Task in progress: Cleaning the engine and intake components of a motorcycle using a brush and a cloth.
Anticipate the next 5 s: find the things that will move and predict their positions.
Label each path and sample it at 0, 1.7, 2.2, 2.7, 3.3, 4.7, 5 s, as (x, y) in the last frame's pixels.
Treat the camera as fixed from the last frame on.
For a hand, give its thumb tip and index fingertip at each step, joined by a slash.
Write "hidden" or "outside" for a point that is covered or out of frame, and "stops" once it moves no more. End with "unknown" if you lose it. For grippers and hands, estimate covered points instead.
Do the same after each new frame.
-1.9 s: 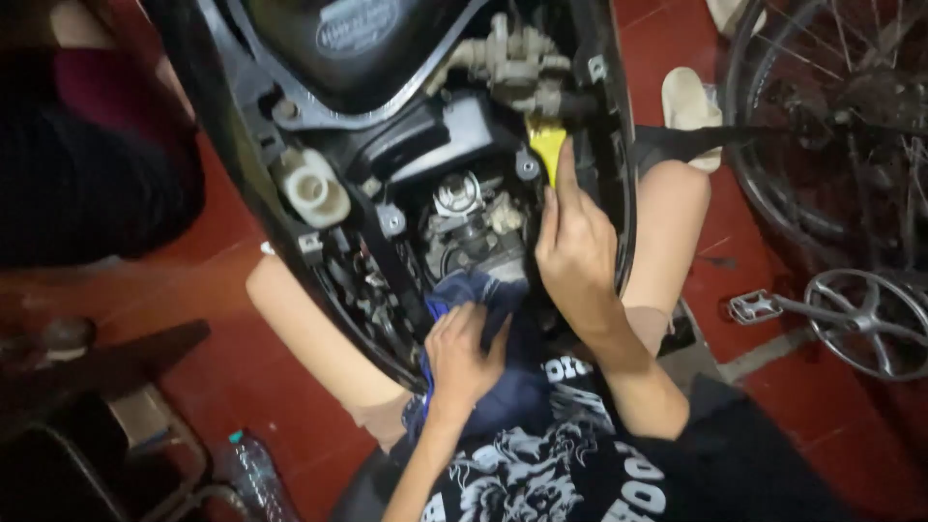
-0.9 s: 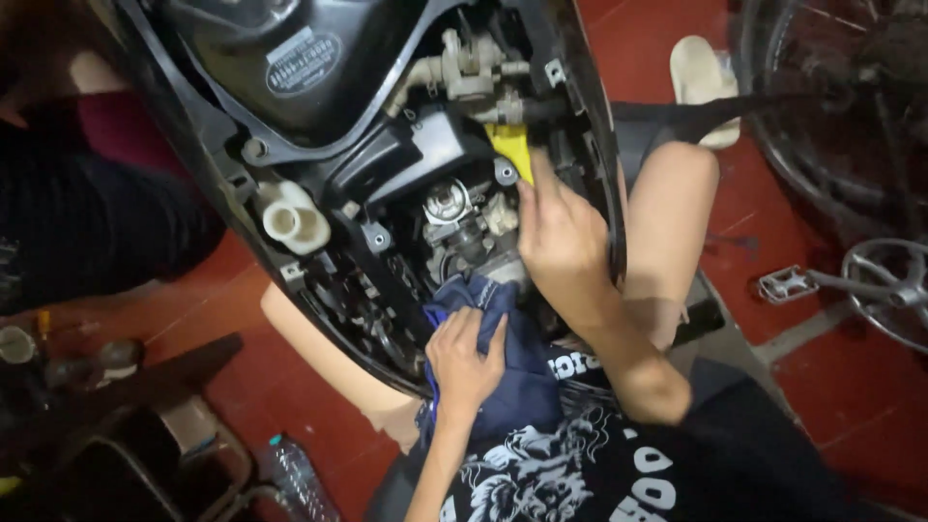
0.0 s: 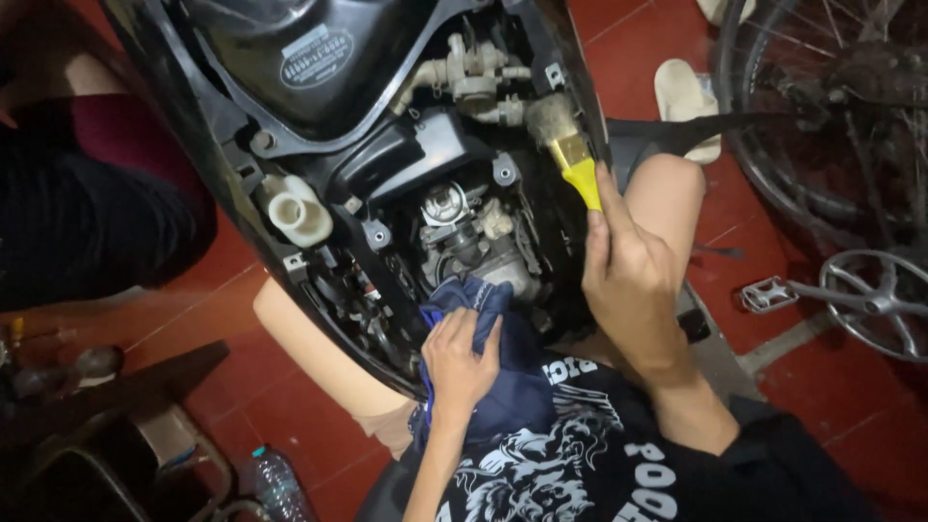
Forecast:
yellow-handled paintbrush: (580, 174) outside outside outside (668, 91) (588, 210) (557, 206)
right hand: (594, 214)/(590, 172) outside unknown

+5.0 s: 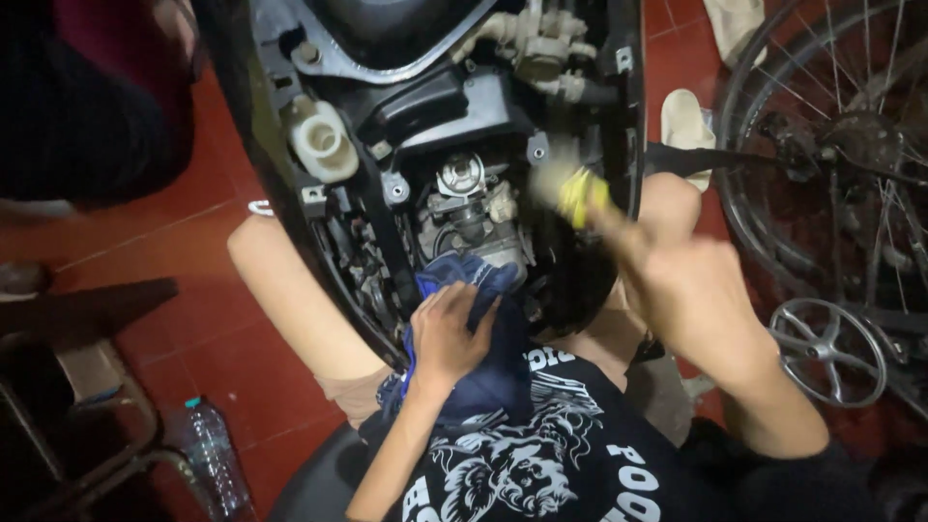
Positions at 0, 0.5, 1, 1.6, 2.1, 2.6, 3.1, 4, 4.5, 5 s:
yellow-handled paintbrush: (586, 199) (538, 276) (515, 227) (472, 245) (472, 255) (485, 253) (487, 238) (487, 208) (553, 181) (544, 172)
dark blue cloth: (486, 345) (484, 338) (502, 360) (492, 353) (497, 354) (497, 359) (498, 356) stops
left hand: (496, 299)/(472, 315) (486, 307)/(468, 314) (523, 360)/(512, 355) (494, 315)/(477, 313) stops
right hand: (620, 256)/(594, 200) (564, 294)/(562, 282) (527, 248)/(535, 239) (478, 241)/(490, 252) (479, 240)/(493, 253) (492, 238)/(500, 254) (515, 226)/(520, 244) (516, 198)/(515, 208) (592, 197)/(589, 211) (580, 172)/(575, 182)

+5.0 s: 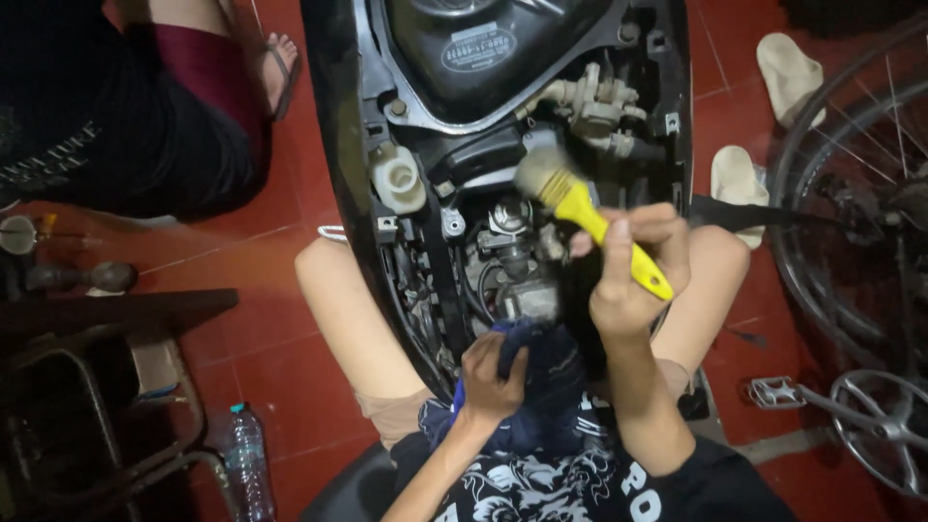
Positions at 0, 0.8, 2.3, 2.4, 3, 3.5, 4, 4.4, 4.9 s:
yellow-handled paintbrush: (584, 213) (602, 251) (525, 258) (533, 266) (548, 275) (556, 281) (552, 266) (550, 290) (549, 280)
right hand: (619, 215)/(614, 223) (643, 250)/(635, 264) (533, 263)/(543, 275) (537, 260)/(549, 278) (555, 275)/(570, 294) (551, 284)/(561, 292) (552, 273)/(558, 282) (547, 290)/(562, 301) (551, 280)/(561, 293)

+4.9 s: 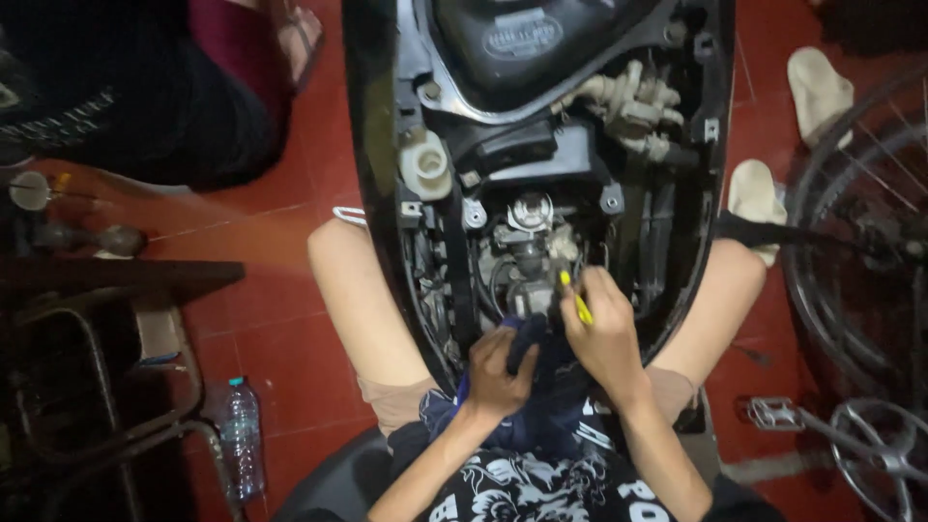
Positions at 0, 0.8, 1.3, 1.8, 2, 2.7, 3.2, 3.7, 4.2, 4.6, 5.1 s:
yellow-handled paintbrush: (567, 283) (564, 299) (557, 308) (556, 305) (556, 305) (560, 299) (570, 301) (569, 305) (559, 309) (560, 320) (563, 321)
dark blue cloth: (538, 384) (537, 391) (538, 387) (539, 385) (539, 386) (541, 383) (539, 383) (538, 374) (533, 373) (535, 375) (532, 365)
left hand: (538, 343)/(525, 346) (533, 346)/(519, 359) (532, 343)/(519, 359) (533, 343)/(524, 356) (532, 343)/(527, 350) (532, 342)/(517, 359) (537, 336)/(522, 341) (530, 326)/(522, 341) (525, 321)/(504, 289) (527, 310)/(522, 273) (526, 291)/(516, 253)
right hand: (569, 283)/(577, 297) (569, 295)/(582, 309) (556, 303)/(568, 317) (552, 306)/(564, 318) (554, 306)/(563, 317) (557, 306)/(563, 321) (571, 308)/(576, 317) (573, 309)/(579, 315) (559, 309)/(562, 316) (558, 324)/(559, 322) (564, 320)/(563, 323)

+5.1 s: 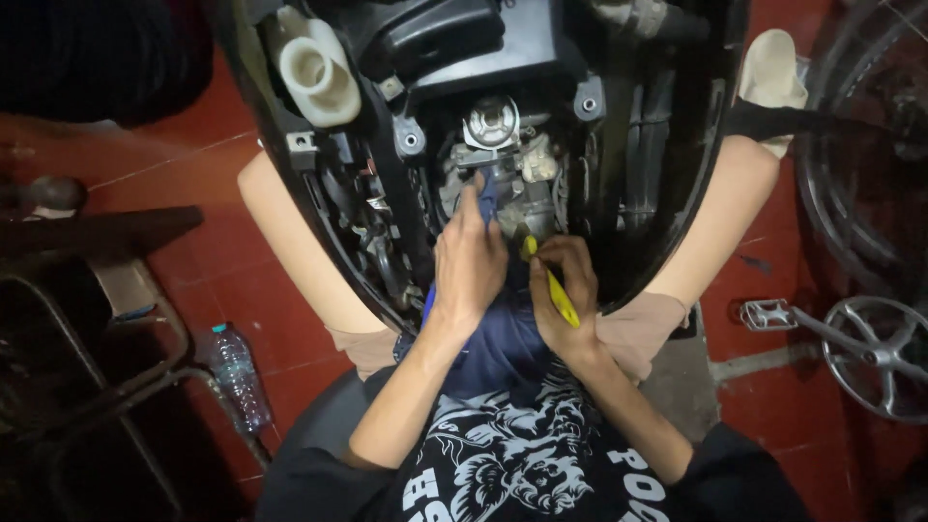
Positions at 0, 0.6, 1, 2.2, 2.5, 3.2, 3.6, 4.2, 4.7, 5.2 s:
yellow-handled paintbrush: (539, 261) (544, 265) (544, 265) (542, 265) (542, 264) (550, 266) (576, 300) (550, 279) (536, 285) (474, 243)
dark blue cloth: (508, 312) (507, 316) (513, 318) (510, 321) (512, 321) (516, 324) (514, 317) (495, 315) (503, 347) (502, 343)
left hand: (497, 228)/(482, 183) (502, 228)/(480, 180) (498, 245)/(477, 204) (508, 225)/(490, 181) (515, 225)/(499, 179) (516, 227)/(519, 189) (507, 257)/(505, 240) (519, 300)/(498, 263) (520, 310)/(519, 304) (511, 278)/(501, 272)
right hand: (541, 260)/(539, 264) (546, 255)/(546, 260) (548, 256)/(545, 261) (546, 256)/(546, 262) (547, 257)/(546, 263) (550, 256)/(549, 263) (549, 261)/(533, 258) (508, 248)/(504, 249) (544, 295)/(488, 278) (545, 297)/(535, 248)

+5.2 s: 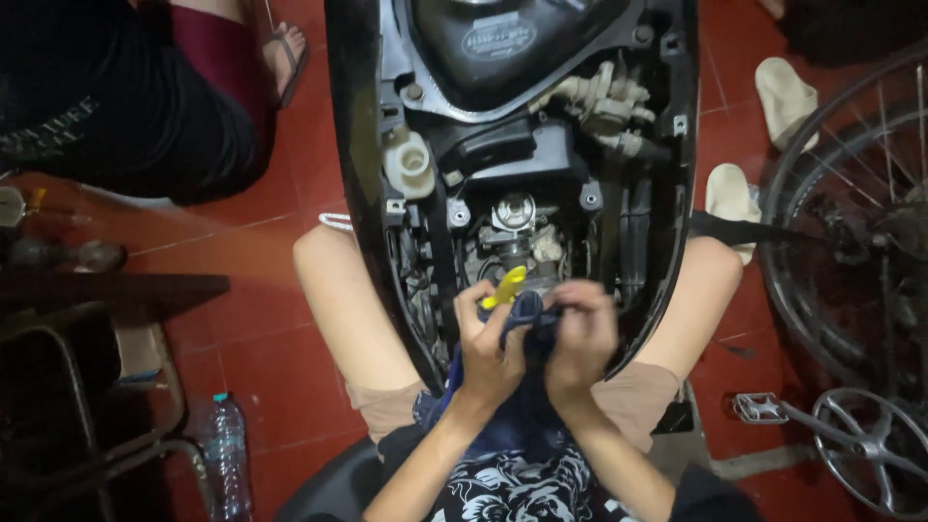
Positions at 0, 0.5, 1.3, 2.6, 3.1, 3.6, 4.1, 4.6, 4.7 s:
yellow-handled paintbrush: (503, 293) (514, 304) (489, 290) (494, 269) stops
dark blue cloth: (528, 374) (538, 371) (535, 356) (536, 360) (535, 365) (533, 374) (532, 376) (536, 359) (535, 357)
left hand: (534, 321)/(524, 320) (560, 335)/(539, 291) (530, 330)/(516, 295) (525, 303)/(521, 284) stops
right hand: (569, 324)/(556, 294) (585, 311)/(583, 306) (548, 276)/(552, 253) (547, 258)/(542, 243) (536, 262)/(530, 245) (534, 264)/(529, 245) (535, 265)/(533, 239) (543, 243)/(540, 235) (546, 244)/(540, 236)

